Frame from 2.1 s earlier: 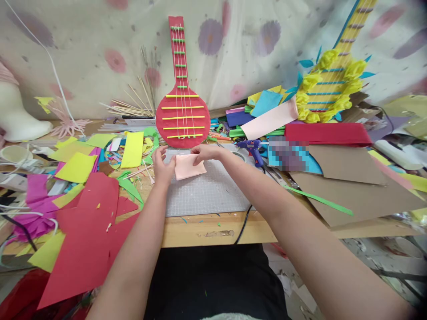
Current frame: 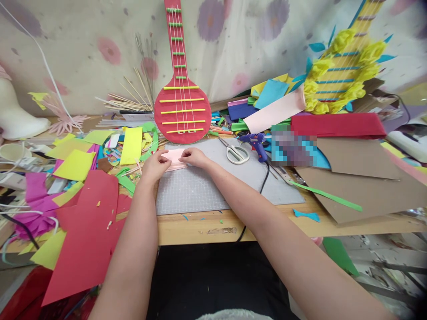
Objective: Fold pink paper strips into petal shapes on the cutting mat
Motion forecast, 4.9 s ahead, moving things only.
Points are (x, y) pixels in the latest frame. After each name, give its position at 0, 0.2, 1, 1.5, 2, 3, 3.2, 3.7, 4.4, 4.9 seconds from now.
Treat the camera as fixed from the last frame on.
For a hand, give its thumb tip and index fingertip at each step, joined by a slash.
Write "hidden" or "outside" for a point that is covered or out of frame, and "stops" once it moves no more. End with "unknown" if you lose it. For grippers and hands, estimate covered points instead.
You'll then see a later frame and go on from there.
single pale pink paper strip: hidden hidden hidden hidden (198, 134) (209, 166) (209, 162) (207, 159) (206, 162) (205, 162)
left hand: (170, 162)/(169, 152) (174, 162)/(169, 152) (173, 165)/(172, 153) (170, 166)/(170, 151) (171, 167)/(149, 142) (191, 169)/(199, 155) (189, 170)/(200, 154) (195, 173)/(201, 151) (195, 162)/(188, 147) (194, 160)/(187, 148)
right hand: (179, 160)/(182, 161) (178, 159)/(182, 161) (179, 159)/(181, 160) (179, 158)/(182, 158) (209, 128)/(213, 133) (230, 163)/(224, 159) (228, 166)/(217, 160) (219, 165)/(219, 165) (220, 160)/(221, 151) (217, 157)/(220, 155)

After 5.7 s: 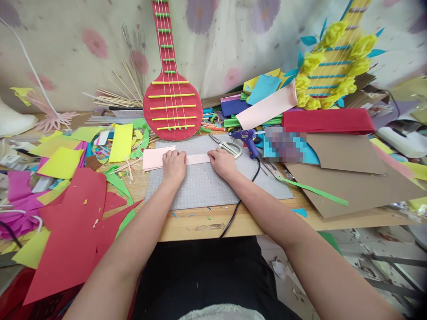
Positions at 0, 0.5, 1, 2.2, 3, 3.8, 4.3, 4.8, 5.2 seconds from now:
single pale pink paper strip: (196, 159) (197, 158) (198, 158) (199, 158) (198, 159) (199, 158) (203, 152) (198, 155) (199, 157)
left hand: (185, 158)/(187, 158) (191, 159)/(193, 156) (205, 169)/(203, 159) (206, 173)/(206, 161) (202, 175)/(192, 160) (192, 160)/(195, 151) (191, 150)/(185, 144) (194, 156)/(183, 141) (192, 163)/(187, 143)
right hand: (210, 155)/(207, 156) (209, 156)/(209, 156) (209, 157)/(209, 155) (214, 157)/(208, 149) (210, 160)/(202, 156) (207, 158)/(202, 147) (207, 155)/(202, 156) (205, 160)/(204, 163) (211, 161)/(206, 163)

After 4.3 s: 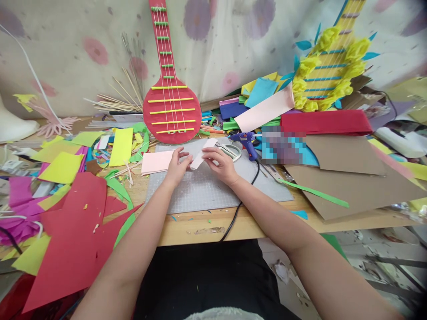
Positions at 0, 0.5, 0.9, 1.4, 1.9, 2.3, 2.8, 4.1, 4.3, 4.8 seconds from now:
left hand: (191, 153)/(184, 147) (194, 159)/(183, 145) (191, 166)/(187, 146) (192, 172)/(193, 171) (192, 172)/(194, 172) (191, 172)/(197, 166) (198, 168)/(198, 168) (196, 169)/(197, 168) (184, 170)/(193, 159) (193, 168)/(193, 168)
right hand: (206, 158)/(201, 159) (205, 163)/(203, 166) (211, 163)/(206, 165) (202, 168)/(202, 169) (200, 165)/(204, 167) (200, 165)/(205, 167) (200, 166)/(203, 165) (209, 166)/(204, 161) (211, 164)/(205, 160) (207, 166)/(203, 166)

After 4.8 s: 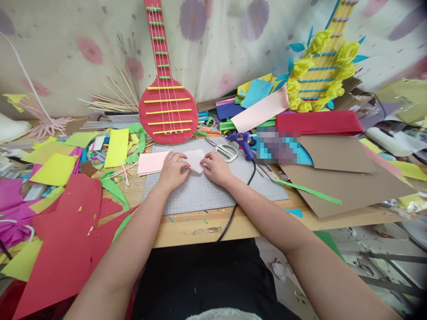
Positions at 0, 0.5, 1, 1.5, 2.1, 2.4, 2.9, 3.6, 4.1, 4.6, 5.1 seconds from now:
left hand: (190, 168)/(190, 168) (194, 168)/(194, 169) (195, 165)/(193, 168) (196, 167)/(194, 167) (195, 166)/(194, 167) (195, 166)/(194, 167) (190, 168)/(192, 160) (194, 170)/(193, 163) (198, 171)/(196, 169) (181, 168)/(190, 164) (188, 172)/(197, 168)
right hand: (204, 166)/(200, 166) (201, 167)/(199, 165) (198, 171)/(198, 164) (198, 171)/(198, 166) (200, 170)/(197, 167) (200, 170)/(198, 170) (200, 172)/(198, 166) (199, 172)/(197, 167) (201, 173)/(197, 168) (203, 174)/(197, 168) (213, 162)/(208, 157)

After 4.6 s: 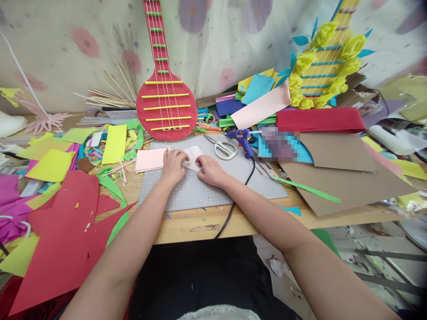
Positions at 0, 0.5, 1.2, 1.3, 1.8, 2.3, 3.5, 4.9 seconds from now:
left hand: (179, 165)/(189, 162) (187, 169)/(195, 165) (189, 161)/(189, 155) (186, 163)/(189, 153) (188, 165)/(187, 153) (183, 161)/(184, 149) (181, 165)/(187, 152) (192, 165)/(193, 150)
right hand: (201, 171)/(196, 165) (212, 159)/(207, 154) (202, 167)/(199, 158) (200, 169)/(197, 159) (229, 164)/(222, 165) (285, 147)/(282, 135) (295, 154)/(287, 143) (283, 151)/(277, 142)

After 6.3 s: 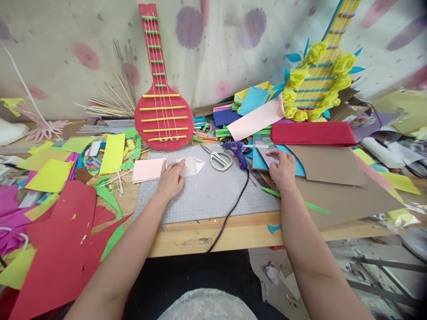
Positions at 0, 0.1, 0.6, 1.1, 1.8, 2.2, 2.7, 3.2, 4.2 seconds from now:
right hand: (274, 164)/(268, 154) (275, 164)/(270, 155) (275, 167)/(270, 153) (295, 168)/(291, 159) (221, 174)/(215, 175) (184, 180)/(186, 171) (188, 176)/(190, 172) (192, 171)/(189, 172) (198, 172)/(196, 170)

